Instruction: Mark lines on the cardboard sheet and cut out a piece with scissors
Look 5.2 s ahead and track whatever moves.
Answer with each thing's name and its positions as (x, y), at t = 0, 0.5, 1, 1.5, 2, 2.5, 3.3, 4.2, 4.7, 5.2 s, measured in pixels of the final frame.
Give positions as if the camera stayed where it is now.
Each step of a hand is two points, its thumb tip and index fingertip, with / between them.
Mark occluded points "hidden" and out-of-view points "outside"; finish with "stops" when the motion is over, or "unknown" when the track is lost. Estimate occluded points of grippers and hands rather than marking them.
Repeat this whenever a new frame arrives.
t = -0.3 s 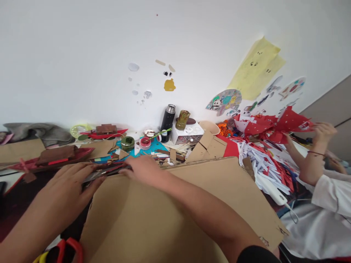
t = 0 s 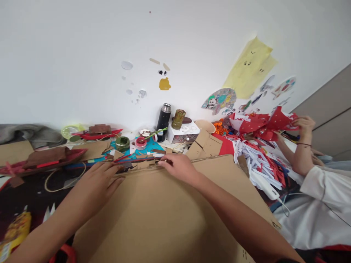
large brown cardboard sheet: (173, 216) (176, 215) (176, 218) (177, 218) (177, 214) (180, 212) (163, 192) (192, 138) (189, 144) (174, 139)
scissors with red and yellow handles: (50, 230) (50, 230) (50, 230) (50, 230) (50, 230) (50, 230) (50, 230) (50, 230) outside outside
left hand: (122, 176)/(124, 170) (135, 176)/(136, 172) (144, 177)/(133, 179) (144, 179)/(138, 181) (143, 175)/(137, 177) (150, 167)/(145, 168) (137, 149)/(134, 144) (128, 127)/(120, 127) (124, 133)/(117, 135) (110, 137)/(106, 136)
right hand: (157, 162)/(159, 163) (168, 168)/(170, 166) (169, 165)/(170, 166) (170, 175)/(172, 184) (175, 189)/(176, 199) (173, 198)/(173, 208) (180, 226)/(174, 231) outside outside outside

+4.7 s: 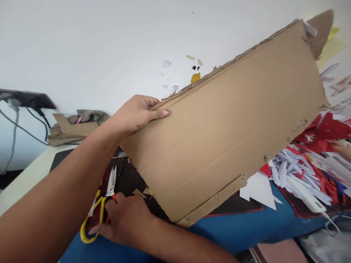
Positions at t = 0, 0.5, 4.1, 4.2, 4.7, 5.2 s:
large brown cardboard sheet: (225, 128) (211, 123) (165, 108) (167, 104) (166, 96) (133, 43)
scissors with red and yellow handles: (109, 197) (128, 200) (176, 238) (171, 238) (147, 244) (178, 198)
left hand: (172, 114)/(164, 117) (163, 116)/(156, 118) (130, 159)/(119, 152) (134, 157)/(120, 150) (130, 159)/(112, 148) (130, 134)/(112, 132)
right hand: (80, 234)/(108, 209) (115, 231)/(131, 211) outside/(342, 228) outside outside (188, 233)/(174, 201)

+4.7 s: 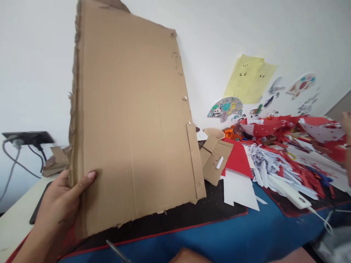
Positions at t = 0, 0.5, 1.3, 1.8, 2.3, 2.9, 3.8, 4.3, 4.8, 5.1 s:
large brown cardboard sheet: (134, 121) (107, 94) (107, 80) (109, 80) (113, 88) (114, 88) (111, 69) (112, 72) (109, 69) (107, 68)
scissors with red and yellow handles: (122, 256) (152, 205) (146, 191) (154, 181) (153, 187) (154, 186) (153, 191) (151, 195) stops
left hand: (101, 169)/(93, 165) (105, 151)/(94, 153) (102, 136)/(95, 136) (111, 142)/(109, 142) (112, 144)/(111, 143) (113, 144)/(111, 145) (105, 134)/(100, 136) (97, 127)/(92, 131) (98, 129)/(93, 132) (94, 131)/(90, 133)
right hand: (338, 108)/outside (155, 234)/(152, 212) (140, 204)/(133, 196) (148, 190)/(143, 182) (147, 197)/(145, 188) (151, 198)/(147, 188) (149, 208)/(144, 193) (148, 215)/(143, 195) (146, 209)/(141, 193) (143, 207)/(140, 195)

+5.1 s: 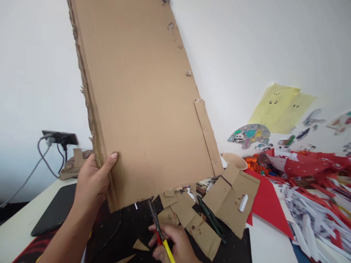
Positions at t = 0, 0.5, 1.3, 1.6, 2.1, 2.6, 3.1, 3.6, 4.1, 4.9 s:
large brown cardboard sheet: (144, 91) (140, 93) (141, 99) (142, 100) (143, 101) (143, 102) (143, 103) stops
scissors with red and yellow handles: (160, 233) (163, 234) (162, 228) (162, 227) (162, 226) (163, 225) (163, 226) (163, 226) (162, 228) (164, 229)
left hand: (119, 151)/(113, 149) (116, 153)/(111, 152) (117, 158)/(113, 157) (119, 159)/(114, 158) (120, 160)/(116, 159) (122, 161)/(116, 160) stops
right hand: (150, 255)/(147, 231) (152, 246)/(149, 228) (145, 239)/(148, 225) (147, 236)/(149, 224) (148, 236)/(149, 224) (147, 235)/(150, 224) (151, 232)/(152, 228) (152, 230)/(153, 229) (148, 249)/(152, 224) (150, 244)/(153, 225)

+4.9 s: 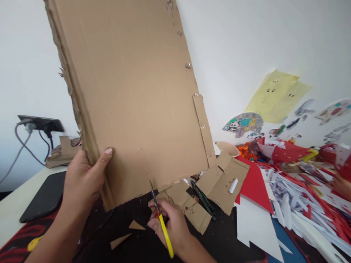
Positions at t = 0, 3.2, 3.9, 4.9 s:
large brown cardboard sheet: (133, 84) hidden (138, 93) (136, 93)
right hand: (145, 224)/(148, 208) (144, 229)/(150, 211) (151, 217)/(154, 219) (140, 236)/(149, 213)

